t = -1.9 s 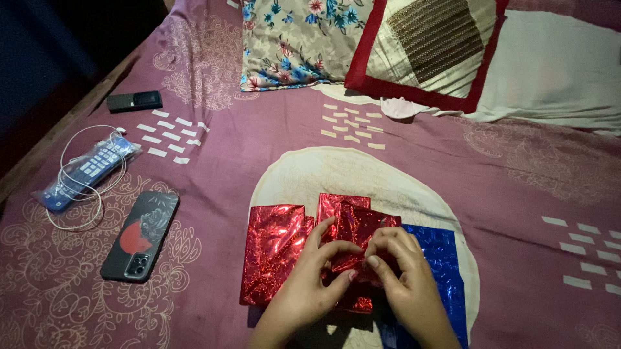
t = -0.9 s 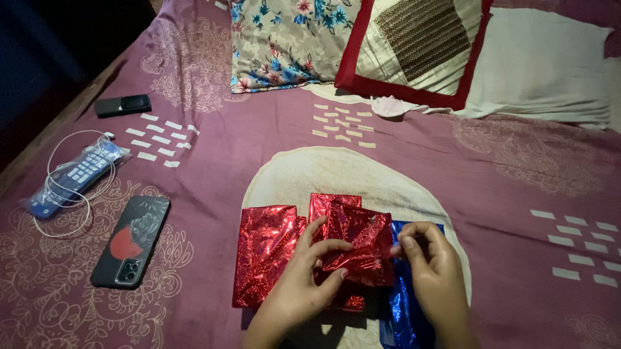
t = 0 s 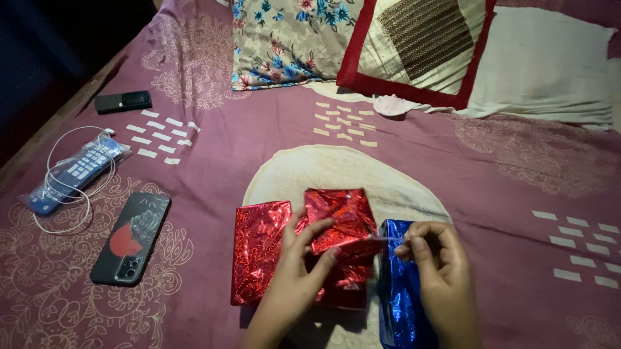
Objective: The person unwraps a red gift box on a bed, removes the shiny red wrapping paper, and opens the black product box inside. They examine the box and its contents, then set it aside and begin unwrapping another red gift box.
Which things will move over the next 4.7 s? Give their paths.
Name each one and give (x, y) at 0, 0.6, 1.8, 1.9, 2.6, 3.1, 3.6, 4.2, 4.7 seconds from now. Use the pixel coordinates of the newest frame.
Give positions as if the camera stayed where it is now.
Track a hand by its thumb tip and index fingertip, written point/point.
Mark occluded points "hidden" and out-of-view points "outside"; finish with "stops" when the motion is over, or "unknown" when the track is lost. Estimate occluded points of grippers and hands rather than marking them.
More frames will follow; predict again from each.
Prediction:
shiny red wrapping paper with silver lining: (341, 223) (331, 220) (328, 219) (327, 219) (328, 221) (326, 222) (327, 215) stops
red foil-wrapped gift box: (260, 252) (260, 252) (260, 252) (260, 252) (260, 252) (247, 253) stops
strip of clear tape: (386, 239) (387, 240) (372, 243) (372, 243) (378, 259) (385, 262) (356, 265) (356, 261) (360, 272)
left hand: (340, 250)/(334, 223) (328, 246)/(323, 220) (326, 242)/(318, 221) (326, 242)/(319, 220) (324, 243)/(318, 220) (319, 243)/(314, 217) (359, 282)/(360, 236) (347, 264)/(352, 262) (347, 267)/(349, 263)
right hand: (414, 236)/(410, 236) (420, 235)/(416, 233) (368, 251)/(381, 237) (367, 254)/(381, 240) (373, 271)/(386, 248) (389, 265)/(402, 243) (368, 277)/(367, 263) (357, 267)/(364, 257) (370, 284)/(372, 278)

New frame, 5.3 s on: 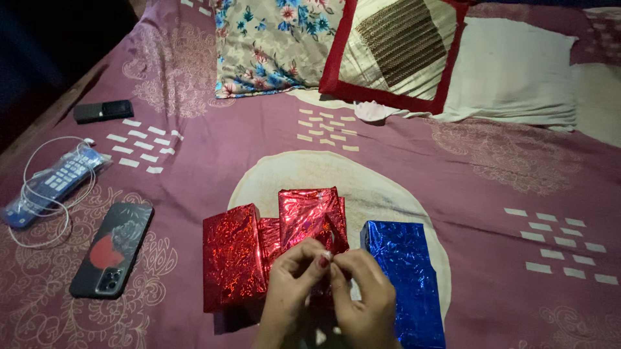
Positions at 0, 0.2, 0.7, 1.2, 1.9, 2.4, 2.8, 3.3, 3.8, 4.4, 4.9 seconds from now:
shiny red wrapping paper with silver lining: (310, 219) (310, 219) (310, 219) (310, 219) (310, 219) (310, 219) (310, 219) (310, 219) (310, 219) (317, 225) (325, 264)
strip of clear tape: (329, 257) (325, 261) (329, 271) (338, 263) hidden hidden (330, 275) hidden hidden hidden hidden
left hand: (326, 261)/(327, 266) (319, 258)/(313, 262) (330, 262)/(333, 262) (345, 279)/(354, 250) (312, 256)/(315, 262) (310, 279)/(311, 222) (323, 288)/(319, 251) (278, 256)/(304, 219) (272, 250)/(309, 214) (318, 249)/(315, 217) (325, 280)/(319, 268)
right hand: (330, 267)/(335, 263) (327, 283)/(327, 270) (328, 278)/(335, 275) (346, 257)/(346, 261) (329, 283)/(340, 271) (342, 298)/(327, 270) (352, 270)/(348, 271) (324, 291)/(314, 275) (314, 287)/(316, 273) (419, 247)/(406, 249) (364, 258)/(357, 238)

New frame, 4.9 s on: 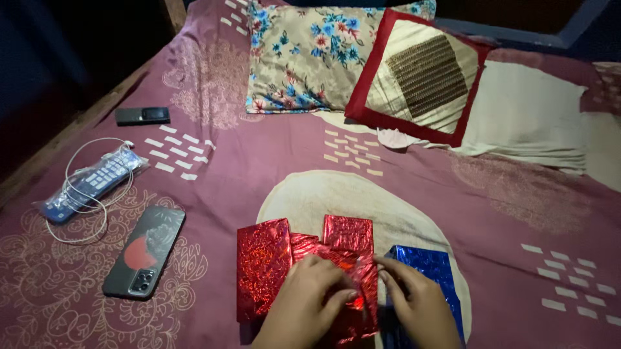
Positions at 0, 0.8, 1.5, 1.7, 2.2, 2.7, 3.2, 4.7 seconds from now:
shiny red wrapping paper with silver lining: (344, 279) (340, 293) (341, 293) (339, 294) (342, 292) (343, 290) (344, 289) (355, 294)
left hand: (352, 296)/(345, 283) (350, 313)/(325, 235) (349, 317)/(322, 237) (346, 317)/(322, 238) (354, 321)/(326, 239) (353, 320)/(328, 241) (355, 320)/(329, 241) (364, 325)/(341, 245)
right hand: (387, 276)/(380, 256) (351, 292)/(349, 271) (346, 298)/(344, 281) (343, 289)/(344, 275) (362, 257)/(368, 253) (359, 239)/(365, 236) (376, 225)/(379, 222) (417, 237)/(413, 241)

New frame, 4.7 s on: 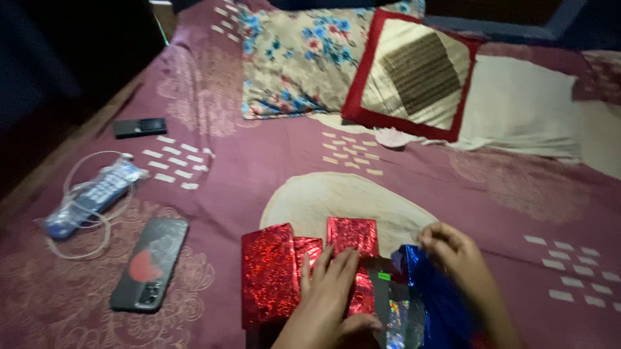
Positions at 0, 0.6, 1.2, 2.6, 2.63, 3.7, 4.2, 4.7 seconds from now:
shiny red wrapping paper with silver lining: (367, 299) (367, 298) (372, 306) (367, 299) (367, 299) (362, 301) (351, 306) (333, 305)
black earbuds product box: (381, 296) hidden hidden hidden hidden (375, 295) (364, 301) (363, 301)
left hand: (381, 327)/(354, 250) (373, 307)/(373, 286) (372, 279)/(356, 248) (355, 270)/(336, 233) (356, 270)/(337, 233) (368, 326)/(345, 251) (264, 251)/(260, 217) outside/(344, 254)
right hand: (424, 239)/(420, 244) (382, 283)/(384, 277) (408, 273)/(366, 245) (388, 297)/(382, 277) (385, 294)/(382, 275) (469, 253)/(452, 261) (437, 263)/(429, 260) (380, 291)/(385, 266)

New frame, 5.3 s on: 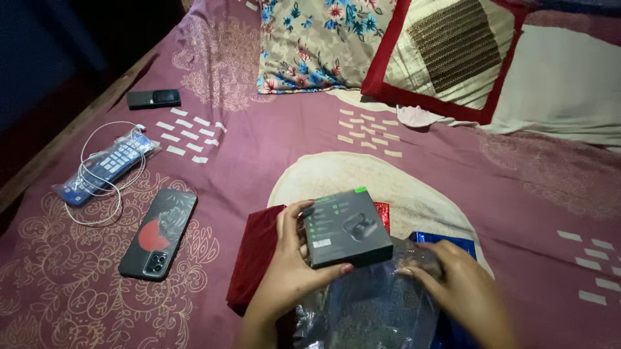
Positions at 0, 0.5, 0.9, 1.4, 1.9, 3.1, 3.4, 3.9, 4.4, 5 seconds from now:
shiny red wrapping paper with silver lining: (369, 305) (512, 237) (547, 225) (544, 219) (558, 218) (524, 198) stops
black earbuds product box: (346, 229) (368, 242) (376, 258) (378, 259) (378, 259) (368, 251) (375, 246) (389, 237) (385, 261) (379, 276)
blue foil-wrapped gift box: (448, 267) (448, 267) (448, 267) (468, 293) (504, 284) (493, 253) stops
left hand: (354, 271)/(310, 197) (368, 289)/(334, 208) (360, 306)/(355, 219) (467, 336)/(480, 321) (463, 329)/(471, 294) (360, 306)/(335, 204) (361, 293)/(342, 206) (365, 281)/(343, 203) (381, 279)/(382, 241) (382, 273)/(374, 216)
right hand: (409, 273)/(422, 249) (561, 252)/(597, 246) (533, 255)/(520, 243) (505, 247)/(511, 227) (493, 262)/(481, 239) (462, 248)/(502, 194) (387, 298)/(393, 215) (407, 278)/(433, 196) (439, 272)/(430, 245) (422, 275)/(411, 254)

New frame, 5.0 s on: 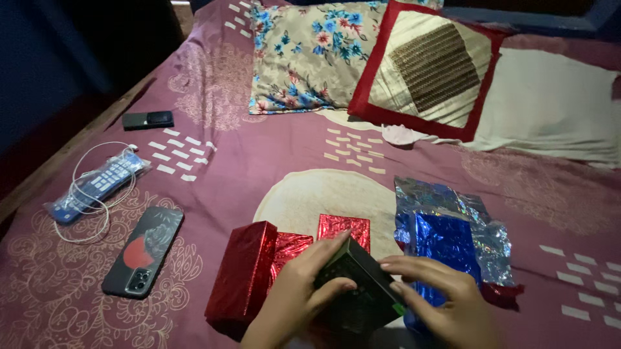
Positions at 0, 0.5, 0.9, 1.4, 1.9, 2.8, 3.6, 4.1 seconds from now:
black earbuds product box: (357, 291) (357, 299) (351, 301) (350, 304) (352, 305) (350, 309) (348, 299) (351, 289)
left hand: (355, 287)/(347, 231) (360, 297)/(355, 245) (357, 293)/(349, 243) (355, 295)/(350, 246) (360, 298)/(354, 247) (350, 285)/(345, 253) (345, 270)/(338, 241) (335, 268)/(335, 242)
right hand: (398, 289)/(387, 268) (392, 305)/(376, 265) (377, 311)/(364, 253) (384, 308)/(364, 252) (382, 310)/(362, 249) (380, 270)/(375, 237) (375, 268)/(363, 247) (395, 264)/(383, 240)

